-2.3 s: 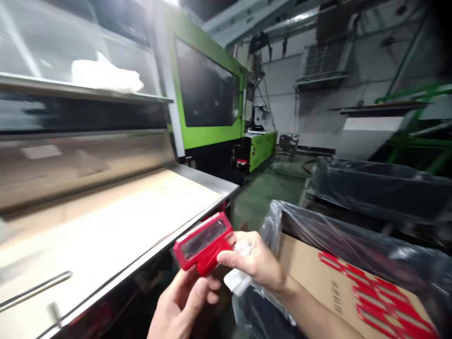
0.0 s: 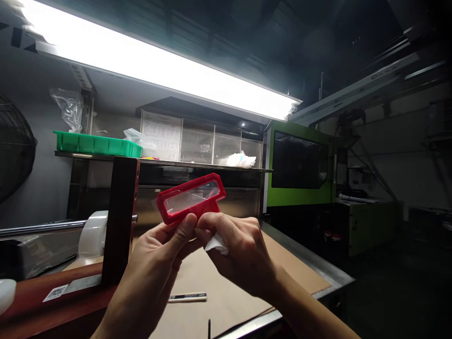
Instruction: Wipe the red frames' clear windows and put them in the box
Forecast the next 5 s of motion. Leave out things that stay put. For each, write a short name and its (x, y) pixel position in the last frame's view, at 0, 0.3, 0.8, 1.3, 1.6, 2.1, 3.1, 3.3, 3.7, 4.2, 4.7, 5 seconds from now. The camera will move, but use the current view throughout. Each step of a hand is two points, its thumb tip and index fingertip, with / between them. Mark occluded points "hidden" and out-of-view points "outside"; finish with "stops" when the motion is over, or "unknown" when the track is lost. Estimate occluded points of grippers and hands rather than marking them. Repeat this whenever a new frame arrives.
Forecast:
red plastic frame with clear window: (191, 200) (178, 204) (180, 207) (181, 209) (181, 208) (181, 207) (167, 210) (158, 225) (164, 227) (189, 149) (182, 107) (180, 108)
white wiping cloth: (216, 245) (245, 219) (237, 222) (238, 214) (236, 216) (208, 245) (230, 225) (236, 245) (224, 257) (216, 221) (212, 194) (210, 193)
left hand: (202, 216)/(203, 218) (187, 214)/(189, 217) (186, 220)/(189, 224) (188, 221)/(191, 227) (188, 222)/(190, 223) (190, 223)/(195, 214) (178, 226)/(176, 230) (168, 241)/(160, 255) (172, 242)/(169, 248) (191, 169)/(194, 173) (183, 131)/(188, 133) (182, 134)/(183, 136)
right hand: (206, 233)/(201, 240) (212, 214)/(213, 217) (211, 215)/(215, 201) (212, 205)/(217, 195) (218, 208)/(215, 210) (205, 228)/(199, 228) (202, 220)/(197, 215) (204, 206)/(202, 214) (195, 209)/(194, 222) (200, 171)/(217, 186) (197, 138)/(218, 156) (194, 137)/(217, 158)

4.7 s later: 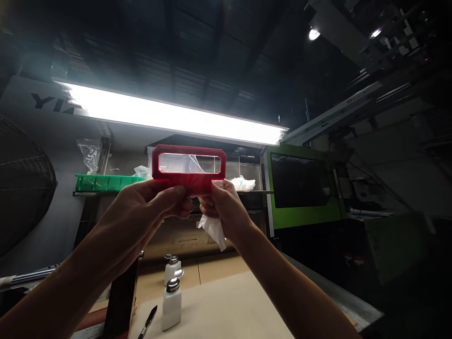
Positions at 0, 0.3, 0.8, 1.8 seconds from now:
red plastic frame with clear window: (189, 168) (188, 168) (190, 171) (181, 179)
white wiping cloth: (213, 230) (212, 229) (211, 231) (236, 223)
left hand: (191, 186)/(194, 183) (190, 188)/(190, 186) (191, 188)/(194, 187) (179, 189)/(182, 197)
right hand: (201, 186)/(217, 197) (198, 186)/(216, 199) (198, 189)/(216, 201) (228, 188)/(221, 188)

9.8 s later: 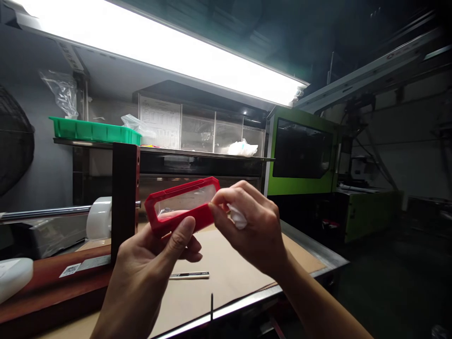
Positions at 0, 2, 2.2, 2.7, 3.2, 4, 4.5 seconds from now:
red plastic frame with clear window: (183, 205) (182, 219) (180, 220) (203, 156) (215, 97) (214, 102) (215, 111)
white wiping cloth: (237, 217) (237, 237) (237, 239) (225, 217) (229, 183) (233, 181) (235, 186)
right hand: (215, 206)/(214, 209) (202, 193)/(200, 206) (206, 192)/(206, 207) (210, 155)/(213, 171) (206, 120)/(208, 133) (211, 136)/(228, 141) (216, 151)/(228, 150)

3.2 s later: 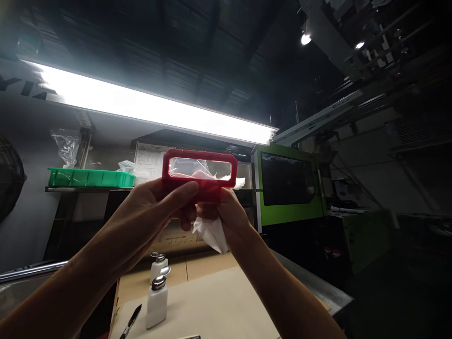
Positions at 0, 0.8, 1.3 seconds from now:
left hand: (199, 183)/(207, 181) (199, 187)/(208, 187) (193, 193)/(203, 186)
right hand: (194, 188)/(196, 194) (199, 192)/(212, 194) (203, 202)/(213, 201)

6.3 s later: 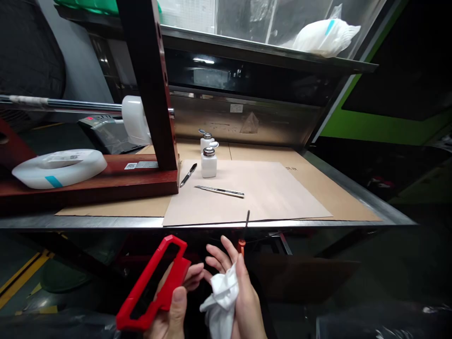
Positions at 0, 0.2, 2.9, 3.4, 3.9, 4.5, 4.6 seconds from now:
red plastic frame with clear window: (153, 285) (188, 274) hidden hidden (112, 24) hidden hidden
white wiping cloth: (222, 301) (219, 293) (215, 152) (215, 153) (271, 82) hidden hidden
left hand: (182, 286)/(195, 275) (204, 268)/(197, 257) unknown
right hand: (244, 253)/(223, 240) (238, 254)/(217, 236) (213, 158)/(219, 158) (211, 158)/(218, 158) (258, 91)/(246, 70) unknown

